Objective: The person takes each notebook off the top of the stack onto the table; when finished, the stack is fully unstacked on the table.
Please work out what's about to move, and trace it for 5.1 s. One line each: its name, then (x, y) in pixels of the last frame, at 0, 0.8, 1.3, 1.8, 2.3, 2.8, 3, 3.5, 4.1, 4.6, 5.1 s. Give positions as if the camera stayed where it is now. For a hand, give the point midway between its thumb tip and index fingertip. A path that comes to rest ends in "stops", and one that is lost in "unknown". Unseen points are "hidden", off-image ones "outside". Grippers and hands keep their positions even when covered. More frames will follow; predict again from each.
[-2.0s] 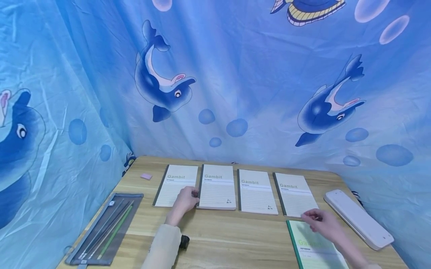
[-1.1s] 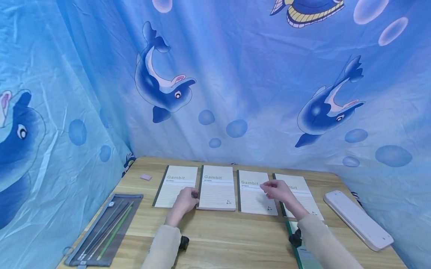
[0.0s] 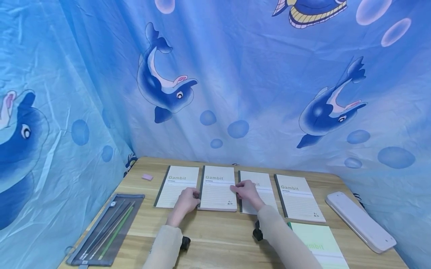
beige Gambit notebook: (219, 188) (219, 188) (220, 188) (227, 188) (237, 190) (250, 198) (256, 203) (265, 223) (266, 241) (267, 249) (266, 250)
right hand: (229, 189) (228, 191) (231, 190) (238, 190) (248, 190) (263, 198) (268, 204) (278, 224) (281, 247) (282, 255) (281, 260)

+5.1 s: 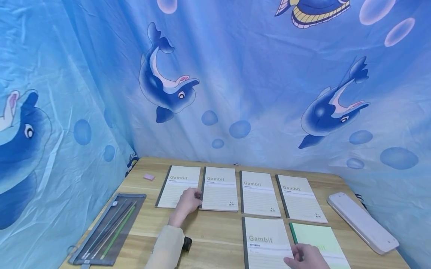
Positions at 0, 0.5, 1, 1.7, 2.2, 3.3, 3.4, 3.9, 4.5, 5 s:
right hand: (283, 260) (283, 263) (286, 257) (268, 219) (248, 194) (229, 193) (229, 193) (229, 193) (230, 193) (237, 189)

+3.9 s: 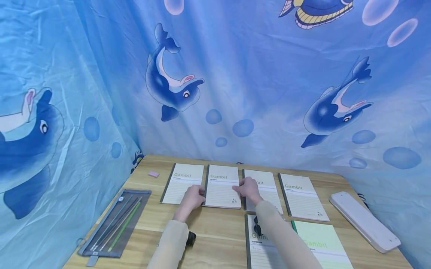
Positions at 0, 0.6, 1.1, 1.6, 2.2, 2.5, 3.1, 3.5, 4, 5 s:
beige Gambit notebook: (223, 186) (223, 186) (229, 185) (236, 188) (238, 202) (236, 217) (225, 236) (223, 240) (221, 242) (220, 243)
right hand: (232, 191) (233, 190) (240, 187) (247, 187) (252, 202) (249, 217) (238, 243) (236, 247) (235, 252) (237, 253)

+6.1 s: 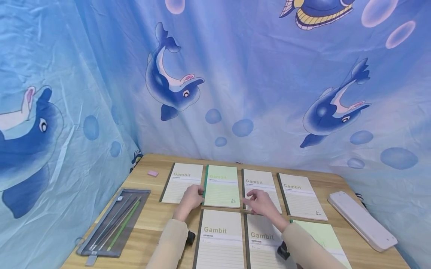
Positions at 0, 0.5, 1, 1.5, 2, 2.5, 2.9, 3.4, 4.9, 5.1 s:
green Gambit notebook: (222, 186) (222, 186) (222, 186) (222, 186) (222, 186) (221, 185) (221, 185) (221, 185) (214, 183) (212, 183)
left hand: (200, 197) (200, 196) (200, 196) (200, 195) (202, 183) (202, 185) (203, 187) (202, 188) (194, 181) (192, 180)
right hand: (241, 200) (235, 191) (233, 192) stops

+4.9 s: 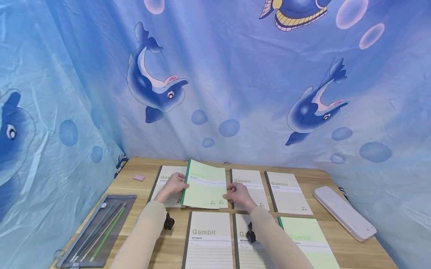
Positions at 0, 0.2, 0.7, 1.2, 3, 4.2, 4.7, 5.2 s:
green Gambit notebook: (202, 185) (200, 184) (189, 184) (173, 192) (157, 240) hidden (157, 242) (157, 242)
left hand: (182, 183) (180, 182) (167, 183) (150, 193) (129, 248) unknown

